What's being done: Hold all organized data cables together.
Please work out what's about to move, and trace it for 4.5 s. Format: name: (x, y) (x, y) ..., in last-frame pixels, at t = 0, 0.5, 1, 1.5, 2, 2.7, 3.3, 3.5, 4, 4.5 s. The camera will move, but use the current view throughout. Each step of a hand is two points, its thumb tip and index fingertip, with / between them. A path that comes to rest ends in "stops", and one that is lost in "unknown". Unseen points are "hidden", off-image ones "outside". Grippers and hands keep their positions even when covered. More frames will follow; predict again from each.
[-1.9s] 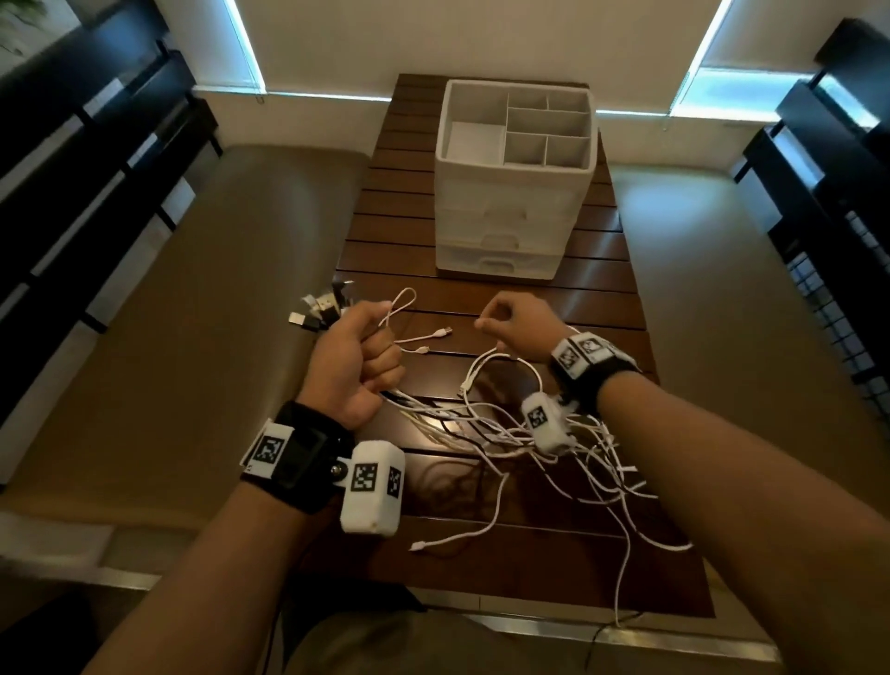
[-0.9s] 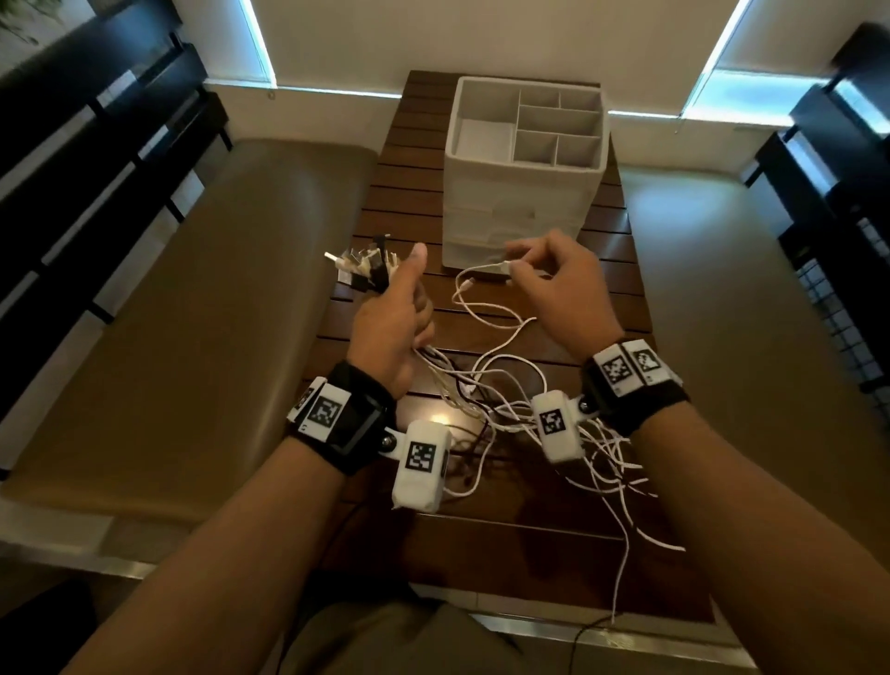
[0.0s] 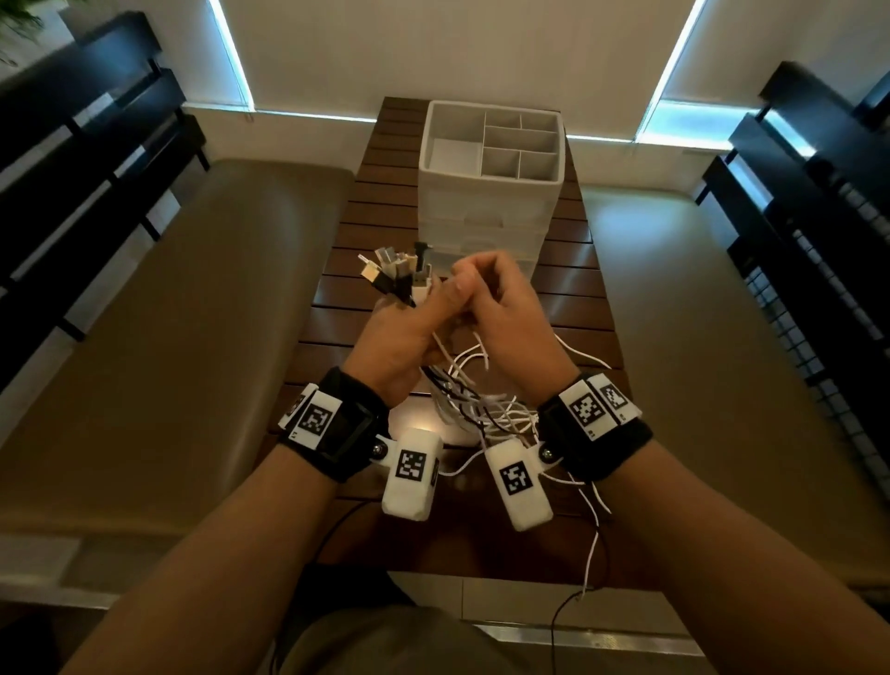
bundle of white and black data cables: (459, 390) (429, 362) (454, 394) (442, 375) (451, 381) (451, 422) (448, 415) (461, 402) (465, 407) (431, 387)
left hand: (463, 280)/(474, 302) (397, 247)/(375, 302) (410, 260)/(384, 304) (399, 245)/(358, 298) (364, 225)/(317, 272) (421, 311)/(401, 339) (415, 289)/(406, 335) (454, 292)/(441, 321) (460, 296)/(459, 299) (440, 274)/(438, 298)
right hand: (457, 271)/(453, 278) (441, 376)/(462, 392) (485, 393)/(478, 327) (457, 396)/(483, 411) (545, 434)/(551, 436) (477, 383)/(464, 372) (495, 330)/(502, 329) (482, 310)/(495, 314) (496, 306)/(507, 316) (425, 320)/(438, 328)

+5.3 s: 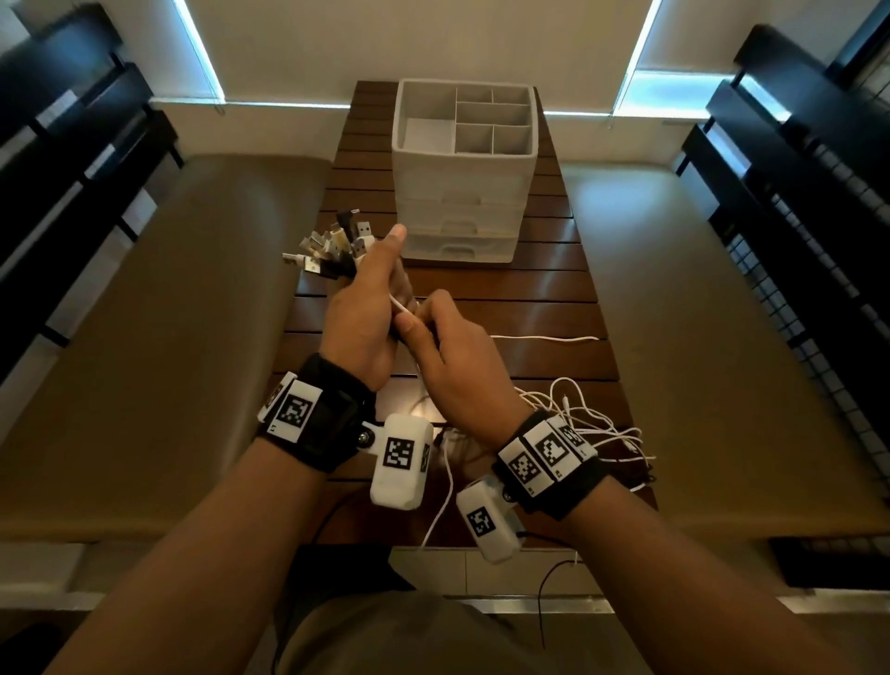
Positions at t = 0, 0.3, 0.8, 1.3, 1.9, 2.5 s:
bundle of white and black data cables: (403, 313) (428, 342) (441, 343) (501, 341) (592, 276) (455, 136)
left hand: (402, 236)/(386, 275) (414, 226)/(398, 277) (398, 169)/(346, 240) (424, 177)/(393, 253) (464, 178)/(424, 234) (242, 69)/(199, 152)
right hand: (402, 319)/(416, 332) (418, 361)/(423, 307) (447, 383)/(463, 391) (600, 371)/(604, 386) (739, 232)/(760, 271) (526, 86)/(558, 102)

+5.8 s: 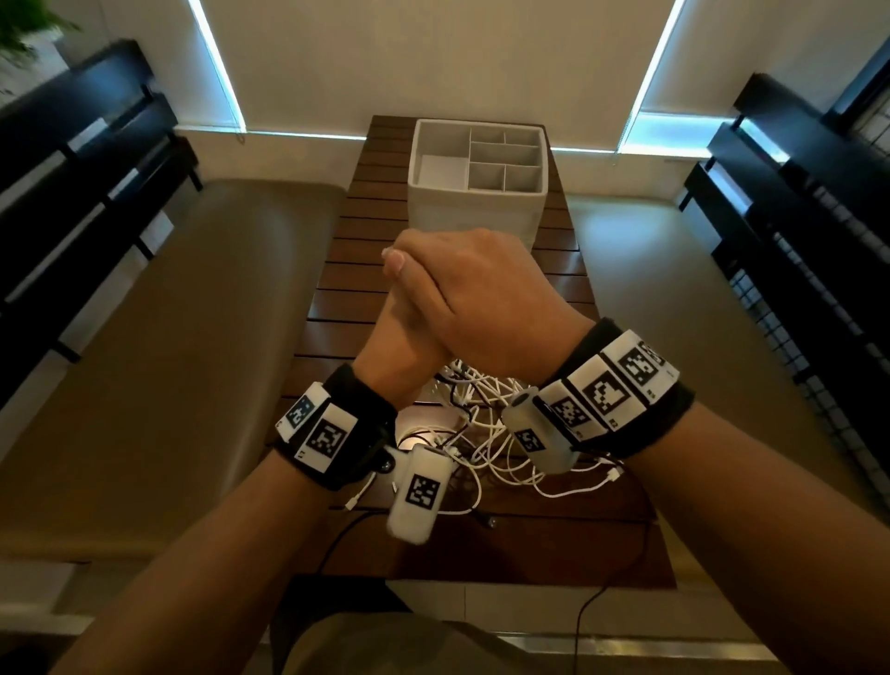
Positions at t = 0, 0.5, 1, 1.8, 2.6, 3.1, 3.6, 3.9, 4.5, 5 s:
bundle of white and black data cables: (473, 404) (468, 377) (405, 318) (399, 314) (363, 306) (420, 333) (429, 304) (426, 304) (442, 288) (443, 295)
right hand: (397, 252)/(399, 275) (422, 292)/(410, 267) (416, 339)/(433, 349) (464, 317)/(474, 332) (469, 340)/(489, 350) (450, 312)/(461, 317) (443, 307)/(459, 312) (435, 308)/(441, 316) (443, 327)/(449, 319) (484, 308)/(502, 320)

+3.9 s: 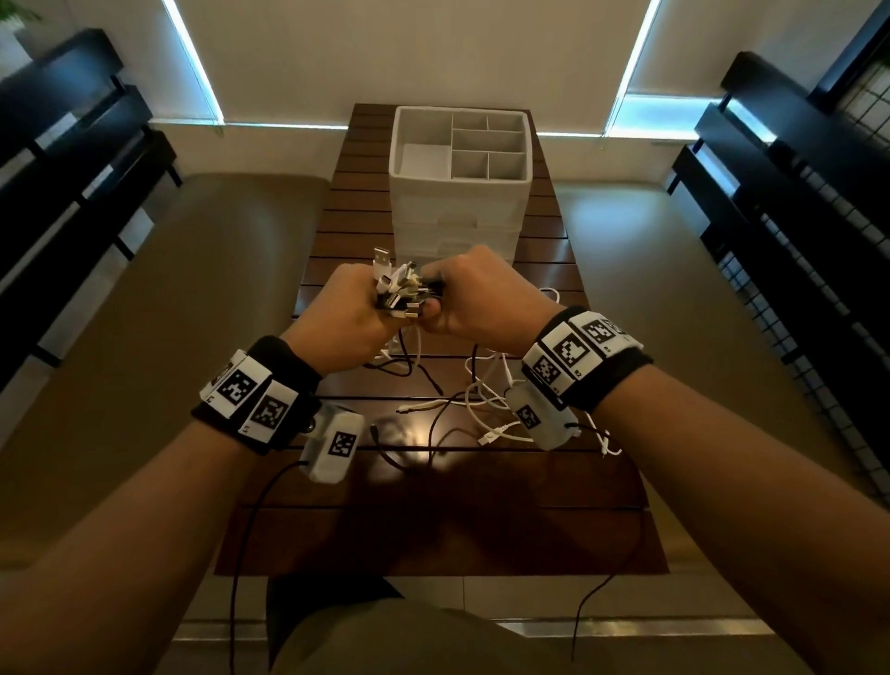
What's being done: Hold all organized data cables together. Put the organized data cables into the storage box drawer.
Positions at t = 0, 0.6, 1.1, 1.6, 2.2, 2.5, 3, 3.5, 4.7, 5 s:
bundle of white and black data cables: (407, 299) (423, 283) (424, 289) (422, 234) (403, 227) (408, 284) (394, 307) (414, 319) (417, 280) (422, 272)
left hand: (433, 309)/(428, 312) (422, 287)/(413, 308) (404, 288)/(389, 316) (371, 225)/(369, 259) (320, 243)/(313, 284) (359, 324)/(350, 347) (351, 274)/(344, 247) (438, 324)/(444, 309) (383, 288)/(370, 296) (357, 280)/(342, 292)
right hand: (416, 304)/(423, 311) (425, 323)/(431, 314) (467, 302)/(486, 313) (486, 257)/(498, 268) (492, 237)/(511, 259) (487, 282)/(506, 290) (477, 301)/(495, 308) (446, 315)/(453, 315) (520, 316)/(533, 320) (559, 328)/(566, 329)

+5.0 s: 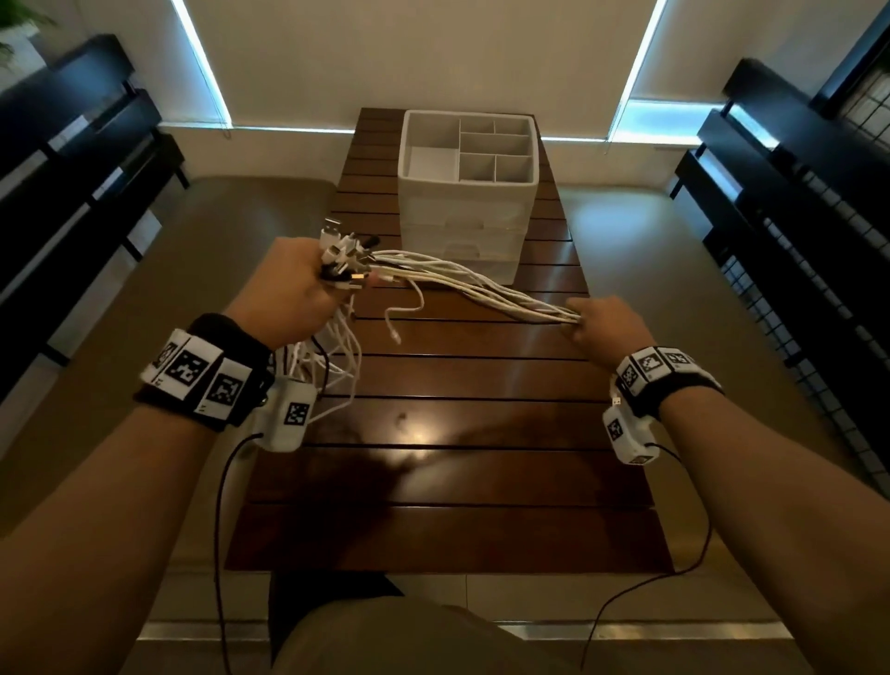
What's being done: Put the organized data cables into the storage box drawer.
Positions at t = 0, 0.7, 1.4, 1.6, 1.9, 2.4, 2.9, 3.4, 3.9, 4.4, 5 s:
bundle of white and black data cables: (431, 271) (421, 320) (415, 345) (402, 349) (388, 317) (398, 281) (427, 304) (441, 277) (438, 243) (394, 262) (385, 243)
left hand: (369, 278)/(355, 289) (401, 280)/(411, 266) (313, 181)/(292, 232) (400, 217)/(375, 259) (377, 198)/(349, 251) (317, 215)/(339, 237) (458, 313)/(430, 311) (450, 284)/(443, 317) (405, 216)/(399, 274) (439, 225)/(427, 242) (415, 199)/(388, 220)
right hand: (565, 327)/(572, 328) (470, 315)/(465, 307) (521, 369)/(533, 286) (397, 374)/(388, 287) (360, 333)/(387, 346) (417, 305)/(438, 318) (434, 308)/(458, 315) (439, 298)/(460, 302) (444, 269)/(448, 294) (406, 252)/(384, 253) (393, 266)/(393, 285)

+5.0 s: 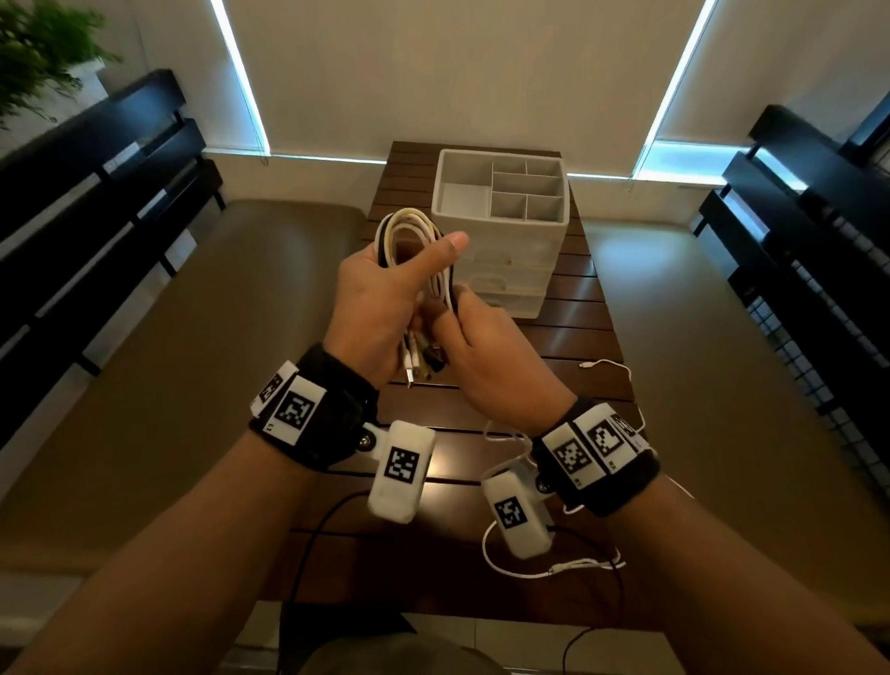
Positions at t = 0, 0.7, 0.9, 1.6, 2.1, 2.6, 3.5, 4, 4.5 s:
bundle of white and black data cables: (428, 285) (437, 292) (440, 299) (435, 332) (435, 364) (453, 402) (456, 352) (431, 351) (423, 339)
left hand: (460, 245)/(433, 264) (454, 256)/(439, 272) (454, 254)/(443, 273) (470, 267)/(442, 292) (464, 282)/(438, 305) (466, 321)/(475, 323) (470, 341)/(463, 350) (444, 254)/(423, 273) (403, 214)/(369, 250)
right hand: (434, 306)/(432, 325) (426, 325)/(451, 323) (409, 335)/(433, 316) (411, 371)/(420, 354) (439, 364)/(438, 333) (412, 269)/(448, 293) (424, 214)/(458, 252) (437, 274)/(423, 308) (444, 408)/(454, 437)

